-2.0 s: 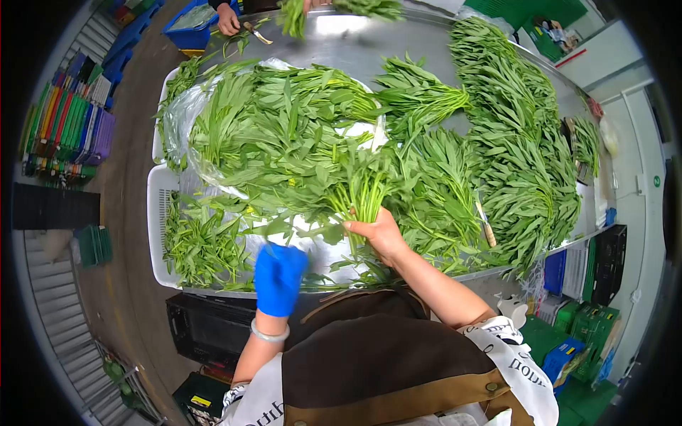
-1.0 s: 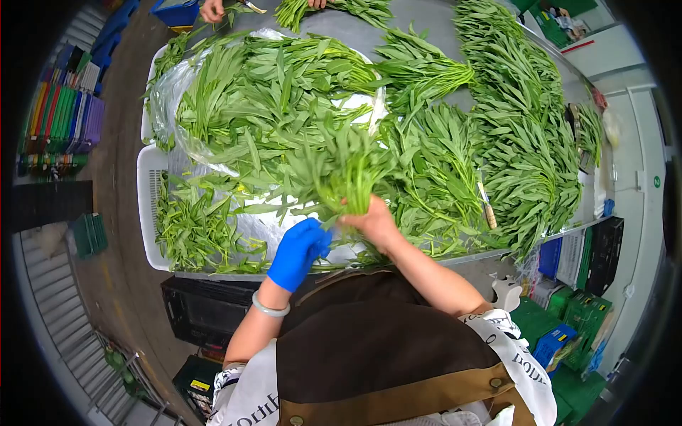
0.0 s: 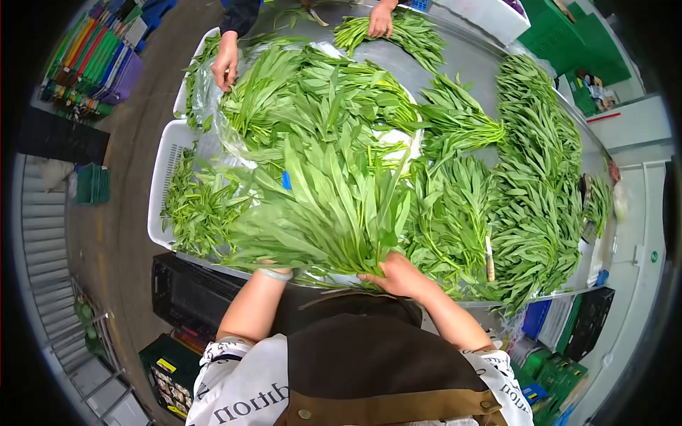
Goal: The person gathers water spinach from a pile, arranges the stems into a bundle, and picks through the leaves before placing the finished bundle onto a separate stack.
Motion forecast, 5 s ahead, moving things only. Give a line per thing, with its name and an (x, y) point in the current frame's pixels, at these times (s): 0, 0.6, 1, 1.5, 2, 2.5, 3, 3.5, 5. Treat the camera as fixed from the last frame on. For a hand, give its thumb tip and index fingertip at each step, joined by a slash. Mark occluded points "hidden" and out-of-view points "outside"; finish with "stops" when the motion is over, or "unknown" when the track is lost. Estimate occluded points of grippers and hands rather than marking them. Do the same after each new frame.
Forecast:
water spinach bunch: (332, 213) (361, 215) (395, 203) (326, 250) (335, 244) (347, 241) (369, 242) (349, 249) (413, 246)
left hand: (299, 194)/(324, 189) (305, 212)/(307, 204) (226, 168)/(247, 174) (313, 181)/(344, 178) (247, 151)/(262, 131) (270, 288)/(286, 263) (358, 254)/(368, 241) (243, 191)/(241, 165) (320, 324)/(309, 297)
right hand: (362, 280)/(370, 268) (376, 280)/(379, 273) (400, 258)/(405, 252) (402, 268)/(402, 258) (425, 260)/(421, 242) (427, 251)/(424, 232) (421, 249)/(419, 227) (419, 262)/(418, 239) (486, 245)/(480, 229)

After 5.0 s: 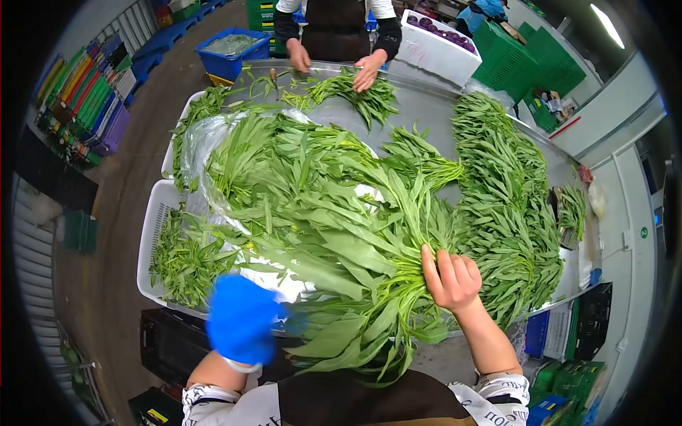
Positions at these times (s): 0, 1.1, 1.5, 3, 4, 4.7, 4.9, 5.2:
water spinach bunch: (373, 272) (365, 215) (360, 242) (501, 204) hidden hidden hidden hidden
water spinach bunch: hidden hidden hidden (337, 196) (303, 217) (261, 199) (257, 216) (295, 213)
left hand: (290, 323)/(281, 302) (267, 234)/(267, 216) (349, 297)/(378, 270) (362, 247)/(369, 225) (343, 235)/(350, 202) (228, 180)/(240, 147) (215, 189)/(233, 160) (277, 216)/(292, 192)
right hand: (439, 261)/(430, 247) (392, 273)/(394, 266) (345, 317)/(342, 308) (529, 211)/(531, 193) (359, 235)/(359, 210) (370, 237)/(369, 221) (381, 227)/(382, 208) (312, 259)/(323, 214)

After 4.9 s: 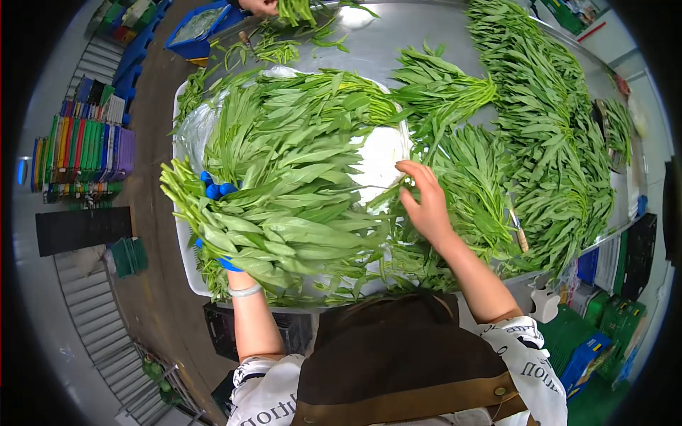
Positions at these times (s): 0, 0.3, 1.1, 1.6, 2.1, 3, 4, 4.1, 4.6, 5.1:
water spinach bunch: (256, 222) (287, 221) (317, 252) (346, 266) (357, 274) (318, 269) (373, 256) (380, 248) (375, 243) (377, 243)
wooden-handled knife: (517, 227) (517, 227) (515, 221) (523, 233) (386, 272) (524, 234) (511, 238) stops
left hand: (197, 220)/(204, 178) (267, 232)/(279, 192) (318, 261)/(313, 229) (345, 269)/(349, 245) (359, 273)/(358, 252) (280, 276)/(280, 237) (336, 264)/(333, 230) (325, 262)/(319, 224) (325, 233)/(327, 226) (274, 221)/(276, 214)
right hand: (405, 193)/(402, 169) (319, 273)/(314, 225) (521, 242)/(525, 233) (528, 244)/(530, 241) (408, 285)/(400, 273) (515, 248)/(521, 238) (403, 273)/(405, 231) (414, 270)/(411, 223) (431, 255)/(401, 224) (440, 252)/(411, 233)

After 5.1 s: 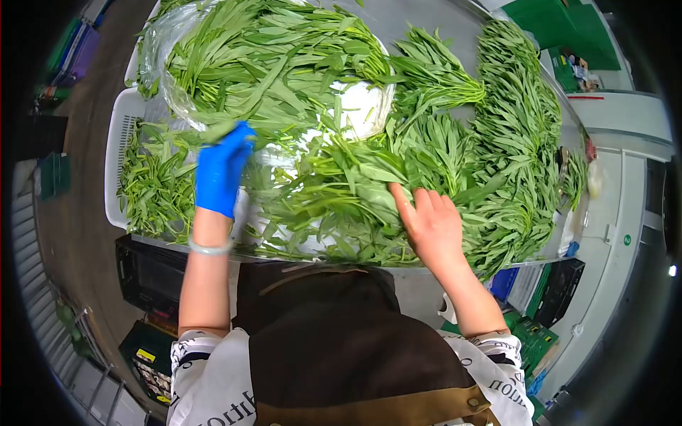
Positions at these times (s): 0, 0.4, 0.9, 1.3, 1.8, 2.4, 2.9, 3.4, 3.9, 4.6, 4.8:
water spinach bunch: (357, 186) (348, 187) (348, 188) (350, 187) (352, 196) (380, 195) (372, 199) (371, 210) (379, 211) (392, 216) (384, 222)
left hand: (241, 131)/(244, 124) (294, 155)/(295, 146) (260, 136)/(262, 125) (311, 174)/(309, 148) (309, 162)/(314, 139) (267, 110)/(270, 110) (329, 184)/(322, 183) (331, 182)/(339, 153) (341, 191)/(338, 177) (315, 174)/(323, 171) (283, 155)/(285, 149)
right hand: (417, 215)/(397, 185) (408, 208)/(384, 181) (409, 214)/(385, 185) (398, 212)/(381, 181) (396, 234)/(389, 193) (412, 238)/(410, 193) (404, 240)/(403, 195) (390, 252)/(385, 209) (388, 257)/(380, 216) (404, 264)/(393, 229) (399, 274)/(386, 228)

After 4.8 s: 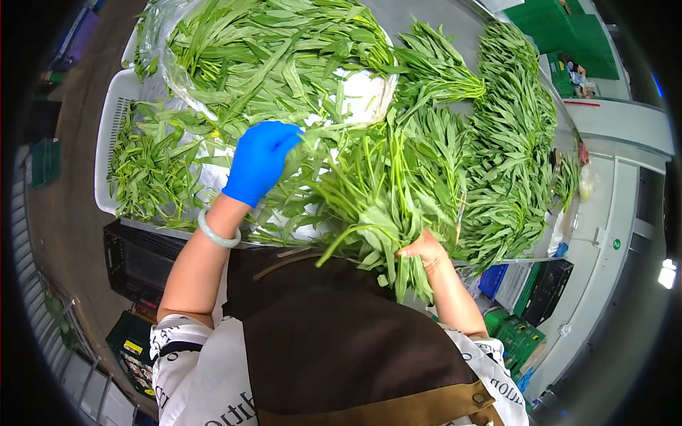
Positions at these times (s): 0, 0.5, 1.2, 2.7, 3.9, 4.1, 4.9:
water spinach bunch: (386, 208) (392, 214) (388, 208) (305, 155) (293, 163) (328, 170) (401, 78)
left hand: (287, 134)/(289, 128) (338, 181)/(354, 141) (314, 110)/(322, 109) (315, 144)/(318, 127) (335, 207)/(340, 190) (336, 185)/(345, 154) (361, 194)/(366, 177)
right hand: (401, 260)/(387, 214) (407, 274)/(388, 220) (401, 264)/(388, 209) (477, 165)/(462, 181) (343, 218)/(335, 172) (371, 198)/(371, 180) (378, 151)/(388, 140)

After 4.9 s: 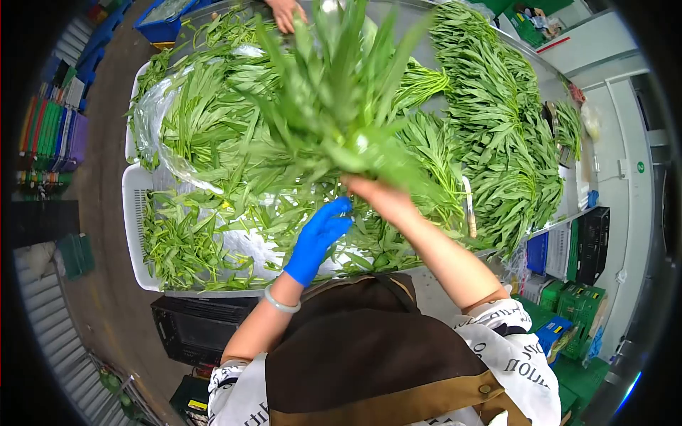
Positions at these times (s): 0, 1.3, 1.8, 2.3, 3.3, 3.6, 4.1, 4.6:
water spinach bunch: (341, 112) (305, 191) (300, 192) (302, 197) (294, 185) (309, 181) (313, 182) (306, 196)
left hand: (342, 221)/(346, 205) (323, 227)/(329, 217) (324, 227)/(328, 210) (327, 225)/(328, 211) (312, 211)/(310, 194) (330, 207)/(327, 194) (331, 216)/(329, 198) (338, 232)/(335, 210)
right hand: (344, 181)/(353, 168) (343, 223)/(352, 217) (375, 178)/(373, 181) (351, 213)/(354, 217) (367, 212)/(371, 203) (358, 228)/(357, 224) (343, 229)/(346, 215) (336, 209)/(339, 193)

